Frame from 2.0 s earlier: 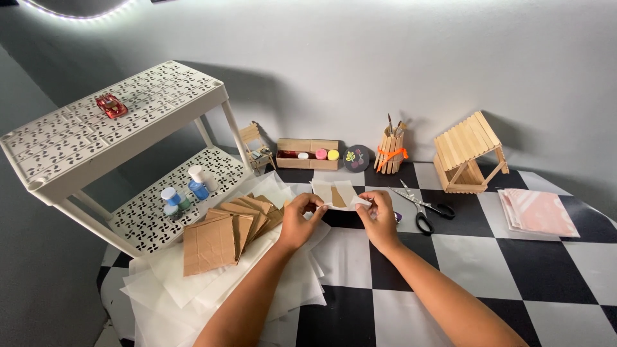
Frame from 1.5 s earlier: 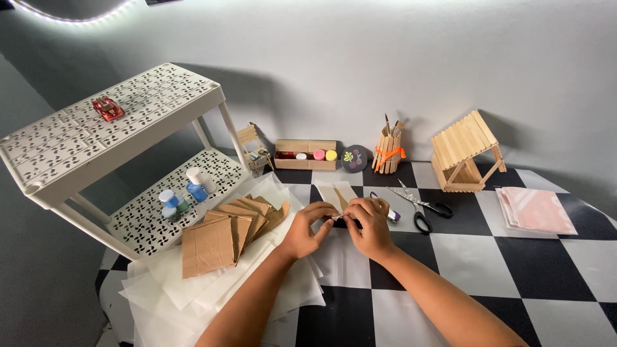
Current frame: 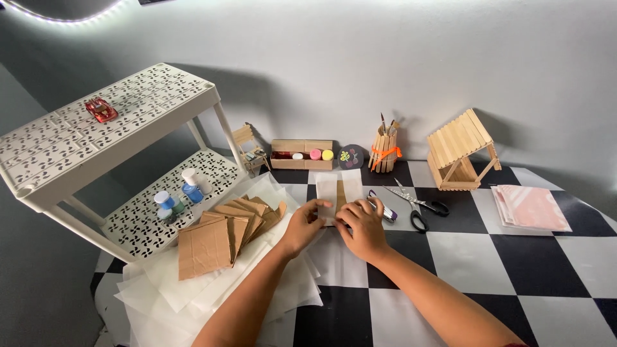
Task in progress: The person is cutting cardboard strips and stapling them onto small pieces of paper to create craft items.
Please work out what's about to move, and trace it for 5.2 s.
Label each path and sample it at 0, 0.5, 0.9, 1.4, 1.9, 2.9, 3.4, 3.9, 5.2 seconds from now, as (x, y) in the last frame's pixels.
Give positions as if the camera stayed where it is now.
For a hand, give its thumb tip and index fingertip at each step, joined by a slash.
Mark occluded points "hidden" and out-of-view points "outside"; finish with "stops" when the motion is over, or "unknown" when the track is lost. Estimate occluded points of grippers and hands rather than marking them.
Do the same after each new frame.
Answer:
cardboard square wrapped in white paper: (339, 194) (339, 188) (321, 181) (325, 186) (328, 189) (308, 178) (319, 177) (333, 187) (324, 202)
small purple stapler: (384, 208) (384, 208) (384, 208) (384, 208) (384, 208) (370, 202) (337, 217) (338, 221) (357, 213)
left hand: (323, 221)/(331, 206) (329, 226)/(333, 209) (308, 207)/(314, 192) (311, 213)/(316, 198) (314, 216)/(319, 202) (312, 203)/(287, 182) (325, 203)/(290, 172) (333, 215)/(303, 181) (314, 199)/(301, 180)
right hand: (335, 219)/(337, 219) (336, 218)/(340, 219) (365, 210)/(353, 199) (343, 208)/(347, 209) (347, 206)/(351, 205) (365, 212)/(380, 201) (328, 226)/(335, 209) (329, 220)/(335, 232) (343, 212)/(346, 211)

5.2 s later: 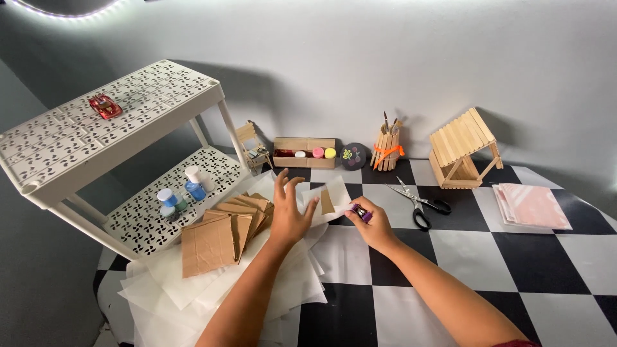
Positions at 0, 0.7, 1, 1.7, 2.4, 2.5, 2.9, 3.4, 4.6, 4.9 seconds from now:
cardboard square wrapped in white paper: (326, 200) (326, 197) (324, 195) (337, 180) (333, 182) (334, 182) (330, 181) (326, 177) (326, 196) (331, 206)
small purple stapler: (361, 212) (360, 212) (360, 210) (378, 207) (370, 208) (372, 206) (372, 206) (351, 213) (398, 207) (398, 207)
left hand: (316, 197)/(303, 179) (334, 212)/(330, 213) (335, 213)/(330, 216) (344, 214)/(309, 189) (342, 207)/(336, 206) (342, 209)/(335, 207) (336, 206)/(328, 207) (333, 201)/(325, 205) (305, 189)/(306, 188) (318, 193)/(308, 185)
right hand: (345, 211)/(347, 210) (345, 213)/(348, 212) (345, 212)/(346, 208) (361, 201)/(363, 204) (353, 208)/(360, 198) (355, 206)/(361, 196) (357, 202)/(359, 196) (344, 213)/(339, 200) (362, 203)/(371, 173) (343, 221)/(334, 222)

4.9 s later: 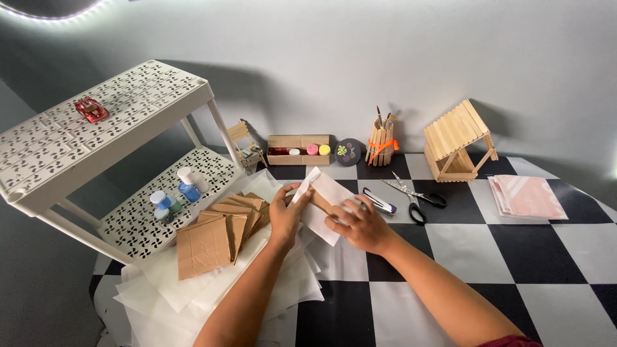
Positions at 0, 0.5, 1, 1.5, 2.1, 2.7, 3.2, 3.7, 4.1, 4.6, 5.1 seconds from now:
cardboard square wrapped in white paper: (325, 203) (330, 192) (332, 192) (336, 191) (326, 181) (316, 175) (331, 182) (344, 189) (336, 195) (313, 184) (325, 201)
small purple stapler: (380, 201) (380, 201) (380, 201) (380, 201) (380, 201) (353, 207) (341, 215) (349, 214) (346, 219) (354, 213) (354, 213)
left hand: (311, 191)/(301, 184) (327, 215)/(324, 204) (328, 216)/(325, 205) (339, 224)/(333, 207) (321, 210)/(313, 196) (320, 201)/(310, 194) (331, 209)/(322, 199) (326, 209)/(326, 199) (332, 208)/(329, 204) (301, 187)/(302, 190) (333, 214)/(325, 197)
right hand: (337, 218)/(328, 219) (338, 211)/(332, 212) (335, 215)/(334, 221) (334, 213)/(335, 210) (348, 202)/(345, 199) (348, 214)/(356, 195) (332, 219)/(333, 208) (337, 213)/(341, 228) (328, 217)/(336, 226) (342, 208)/(346, 192) (339, 210)/(341, 213)

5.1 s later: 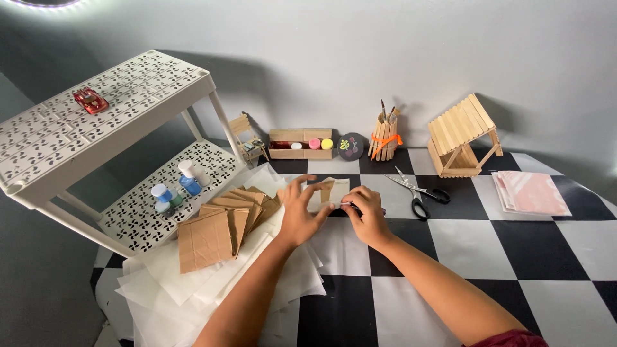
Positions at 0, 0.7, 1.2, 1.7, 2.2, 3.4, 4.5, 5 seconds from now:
cardboard square wrapped in white paper: (326, 194) (331, 195) (332, 194) (333, 179) (329, 183) (314, 173) (334, 182) (332, 181)
left hand: (334, 207)/(326, 189) (335, 206)/(328, 206) (334, 204)/(327, 208) (337, 204)/(302, 178) (336, 202)/(326, 196) (324, 194)/(313, 193) (342, 205)/(331, 204) (316, 191)/(318, 185)
right hand: (340, 203)/(342, 206) (343, 203)/(346, 205) (340, 202)/(343, 206) (353, 195)/(357, 201) (347, 200)/(347, 192) (351, 194)/(353, 192) (344, 200)/(344, 196) (347, 207)/(353, 183)

